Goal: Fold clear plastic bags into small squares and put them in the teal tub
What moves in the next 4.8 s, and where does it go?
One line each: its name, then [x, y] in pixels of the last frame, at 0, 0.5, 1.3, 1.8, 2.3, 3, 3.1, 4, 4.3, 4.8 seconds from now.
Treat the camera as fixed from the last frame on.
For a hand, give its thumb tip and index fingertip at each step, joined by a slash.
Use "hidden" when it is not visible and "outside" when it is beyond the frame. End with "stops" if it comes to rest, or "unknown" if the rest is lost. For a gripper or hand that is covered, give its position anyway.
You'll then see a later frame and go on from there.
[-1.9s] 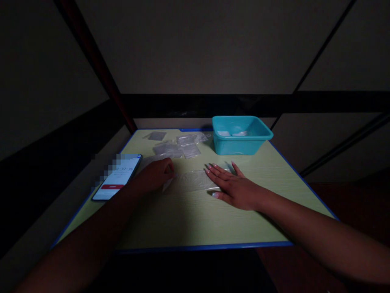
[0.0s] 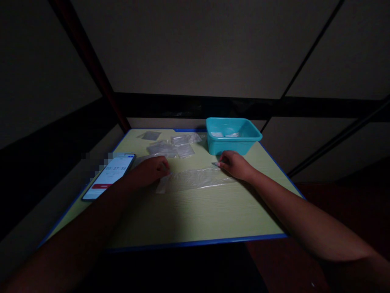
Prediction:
clear plastic bag: [194, 178] [191, 179] [193, 177] [196, 177] [204, 177] stops
left hand: [170, 173]/[167, 170] [171, 168]/[170, 166] [167, 169]/[166, 168] [186, 174]/[186, 167] [198, 197]/[205, 180] [198, 195]/[205, 179] [199, 196]/[205, 179] [199, 194]/[206, 180] stops
right hand: [217, 164]/[220, 163] [202, 188]/[196, 168] [219, 164]/[220, 161] [218, 167]/[219, 164] [213, 168]/[213, 163] [214, 167]/[215, 167] [215, 167]/[215, 167] [218, 171]/[218, 174] [223, 172]/[220, 175] [218, 163]/[223, 175]

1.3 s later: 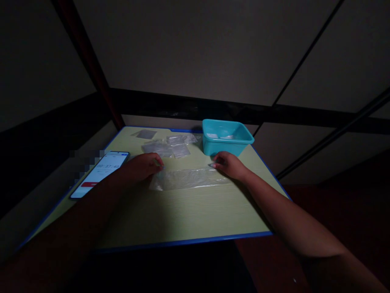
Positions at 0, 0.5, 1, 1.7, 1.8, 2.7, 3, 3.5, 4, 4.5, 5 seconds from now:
clear plastic bag: [188, 177] [191, 178] [198, 178] [199, 178] [198, 178] [199, 178] [199, 178] [199, 178] [198, 178] [202, 176] [203, 179]
left hand: [162, 168]/[161, 168] [181, 174]/[181, 167] [192, 197]/[199, 180] [192, 195]/[199, 179] [193, 196]/[199, 180] [193, 193]/[200, 180] [193, 193]/[200, 180] [192, 192]/[199, 179] [191, 188]/[196, 173] [202, 182]/[204, 166] [200, 187]/[206, 173]
right hand: [213, 165]/[214, 162] [212, 168]/[213, 166] [208, 169]/[208, 164] [209, 168]/[210, 168] [209, 168]/[210, 168] [213, 172]/[212, 175] [217, 173]/[214, 175] [213, 164]/[216, 176] [211, 168]/[217, 176] [213, 168]/[215, 174] [212, 169]/[215, 173]

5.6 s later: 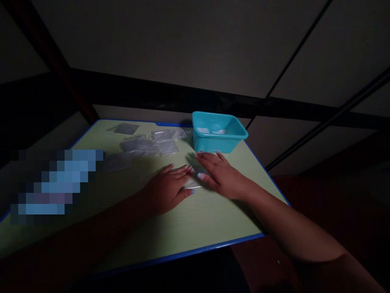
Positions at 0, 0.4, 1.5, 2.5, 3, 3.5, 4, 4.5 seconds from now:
clear plastic bag: [192, 181] [190, 180] [192, 180] [196, 178] [191, 178] [194, 178] [194, 179] [174, 181]
left hand: [191, 189]/[193, 175] [189, 184]/[191, 158] [189, 189]/[194, 168] [194, 197]/[197, 171] [189, 188]/[191, 169] [189, 188]/[191, 169] [191, 188]/[194, 166] [167, 147]/[164, 155]
right hand: [199, 175]/[194, 158] [188, 199]/[188, 168] [194, 204]/[198, 172] [207, 170]/[203, 153] [197, 190]/[192, 167] [203, 192]/[206, 167] [208, 176]/[212, 163] [201, 177]/[191, 159]

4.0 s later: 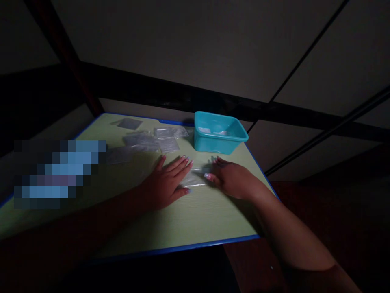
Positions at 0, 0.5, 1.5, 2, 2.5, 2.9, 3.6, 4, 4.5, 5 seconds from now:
clear plastic bag: [192, 177] [172, 177] [172, 178] [172, 179] [165, 179] [164, 178] [180, 178] [185, 179] [185, 181] [184, 175]
left hand: [188, 186]/[193, 165] [168, 144]/[164, 152] [147, 177]/[151, 165] [141, 175]/[150, 168] unknown
right hand: [206, 176]/[211, 164] [199, 175]/[191, 158] [196, 184]/[189, 161] [197, 183]/[189, 162] [195, 185]/[187, 163] [194, 184]/[187, 163] [195, 172]/[187, 163] [202, 172]/[202, 170] [198, 179]/[191, 178] [198, 173]/[197, 178]

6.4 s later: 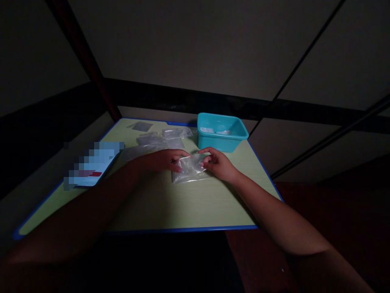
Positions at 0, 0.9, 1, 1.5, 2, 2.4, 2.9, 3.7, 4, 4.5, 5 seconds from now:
clear plastic bag: [191, 168] [194, 172] [194, 172] [193, 172] [190, 172] [191, 172] [183, 169] [191, 173] [187, 173] [194, 178] [188, 174]
left hand: [182, 172]/[190, 159] [183, 175]/[188, 156] [183, 175]/[188, 156] [182, 176]/[188, 158] [182, 176]/[188, 157] [184, 174]/[188, 156] [216, 186]/[210, 164] [198, 185]/[189, 167] [187, 185]/[183, 167] [198, 187]/[197, 166] [191, 192]/[181, 169]
right hand: [200, 165]/[198, 154] [210, 173]/[206, 167] [210, 173]/[206, 167] [209, 170]/[208, 167] [190, 184]/[191, 161] [189, 184]/[193, 162] [194, 191]/[190, 167] [191, 187]/[193, 162] [188, 188]/[192, 162] stops

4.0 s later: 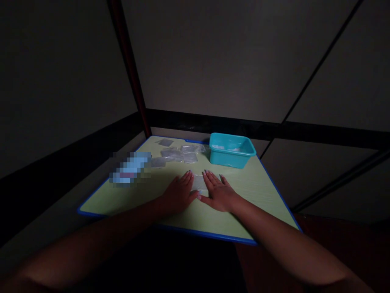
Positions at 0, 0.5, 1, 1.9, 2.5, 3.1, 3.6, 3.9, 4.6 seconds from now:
clear plastic bag: [199, 182] [204, 188] [200, 184] [199, 184] [202, 185] stops
left hand: [198, 193]/[195, 178] [207, 196]/[208, 177] [200, 200]/[194, 179] [204, 198]/[196, 176] [204, 201]/[198, 179] [203, 197]/[207, 175] [203, 199]/[196, 176] [204, 203]/[207, 181] [201, 199]/[198, 180]

